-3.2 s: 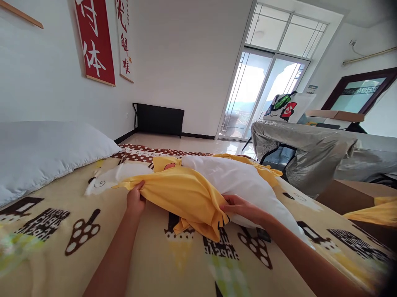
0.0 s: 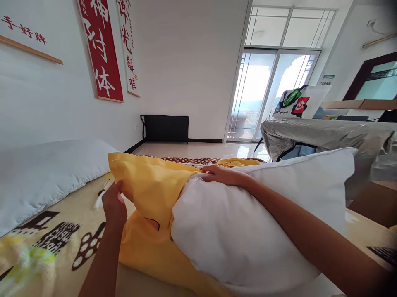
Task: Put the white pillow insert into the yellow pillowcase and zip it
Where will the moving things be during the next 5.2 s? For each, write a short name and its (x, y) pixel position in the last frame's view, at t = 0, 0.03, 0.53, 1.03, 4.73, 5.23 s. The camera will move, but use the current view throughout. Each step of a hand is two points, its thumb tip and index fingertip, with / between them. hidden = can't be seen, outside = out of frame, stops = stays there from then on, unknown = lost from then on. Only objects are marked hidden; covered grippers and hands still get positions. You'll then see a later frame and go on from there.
yellow pillowcase: (149, 210) (149, 210) (150, 207) (152, 211) (145, 223) (142, 220)
white pillow insert: (254, 227) (254, 227) (253, 221) (259, 226) (250, 224) (248, 219)
left hand: (126, 183)/(127, 187) (128, 185)/(127, 188) (144, 190)/(140, 181) (146, 191)/(140, 187) (124, 207)/(108, 198) (119, 215)/(114, 203)
right hand: (200, 178)/(201, 179) (200, 178)/(202, 180) (199, 171)/(197, 173) (193, 194)/(185, 189) (180, 189)/(180, 182) (193, 165)/(192, 169)

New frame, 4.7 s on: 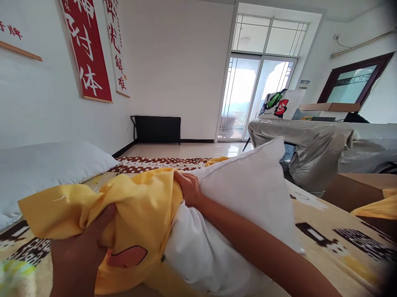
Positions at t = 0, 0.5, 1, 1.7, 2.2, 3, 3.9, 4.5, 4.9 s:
yellow pillowcase: (133, 223) (131, 220) (138, 193) (163, 186) (186, 184) (192, 186) (192, 186) (192, 185) (181, 185)
white pillow insert: (233, 216) (232, 213) (245, 198) (246, 197) (255, 197) stops
left hand: (111, 209)/(95, 200) (106, 216)/(100, 205) (108, 192)/(98, 181) (142, 184)/(139, 183) (158, 196)/(158, 194) (170, 206)/(165, 208) (158, 214)/(161, 210) (166, 200)/(166, 203) (140, 191)/(138, 194)
right hand: (169, 188)/(169, 182) (183, 165)/(181, 169) (205, 130)/(197, 135) (185, 164)/(180, 167) (166, 185)/(178, 192) (173, 200)/(185, 206) (174, 194)/(177, 201) (172, 197)/(177, 203) (196, 185)/(192, 174)

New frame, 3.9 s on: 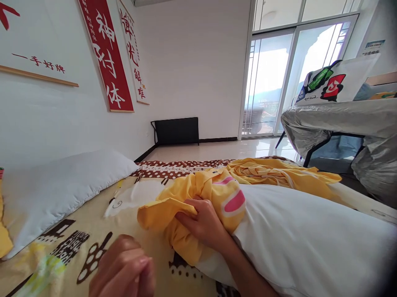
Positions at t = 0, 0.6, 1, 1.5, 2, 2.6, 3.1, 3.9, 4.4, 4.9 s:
yellow pillowcase: (198, 202) (199, 202) (182, 203) (181, 209) (173, 205) (176, 221) (190, 211) (178, 206) (183, 203) (187, 218)
white pillow insert: (295, 238) (295, 238) (295, 238) (295, 238) (295, 238) (295, 238) (296, 251) (299, 268) (309, 247) (309, 247)
left hand: (150, 243)/(149, 242) (167, 220)/(167, 223) (135, 209)/(133, 213) (133, 201)/(131, 205) (128, 199)/(126, 203) (123, 198)/(123, 201) (125, 195)/(125, 198) (124, 195)/(123, 198) (124, 197)/(124, 197) (119, 202)/(119, 201)
right hand: (176, 212)/(181, 220) (173, 217)/(180, 224) (202, 205)/(196, 189) (208, 206)/(200, 188) (213, 181)/(210, 182) (191, 267)/(194, 256) unknown

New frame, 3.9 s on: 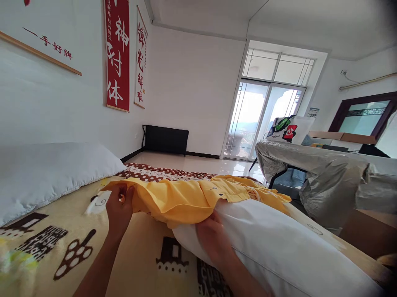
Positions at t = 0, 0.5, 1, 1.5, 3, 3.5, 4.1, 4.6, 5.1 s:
yellow pillowcase: (183, 200) (188, 198) (191, 209) (195, 213) (214, 207) (210, 209) (213, 209) (212, 211) (210, 212)
white pillow insert: (264, 243) (270, 233) stops
left hand: (134, 187)/(130, 190) (131, 189)/(128, 190) (131, 192)/(129, 191) (139, 193)/(133, 193) (162, 204)/(167, 204) (156, 203)/(158, 196) (150, 223)/(161, 209) (162, 211)/(161, 216) (159, 209)/(158, 216)
right hand: (200, 218)/(193, 206) (273, 217)/(266, 215) (258, 226)/(256, 222) unknown

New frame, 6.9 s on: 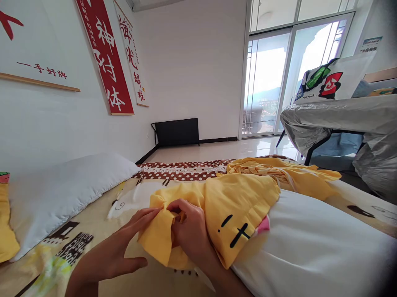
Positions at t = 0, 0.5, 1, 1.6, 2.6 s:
yellow pillowcase: (216, 213) (214, 214) (214, 213) (213, 213) (187, 215)
left hand: (149, 250)/(159, 212) (150, 221)/(158, 215) (155, 224)/(154, 220) (135, 212)/(133, 217) (122, 196)/(121, 201)
right hand: (175, 221)/(165, 214) (175, 220)/(164, 213) (170, 221)/(156, 218) (165, 215)/(161, 217) (202, 210)/(201, 204)

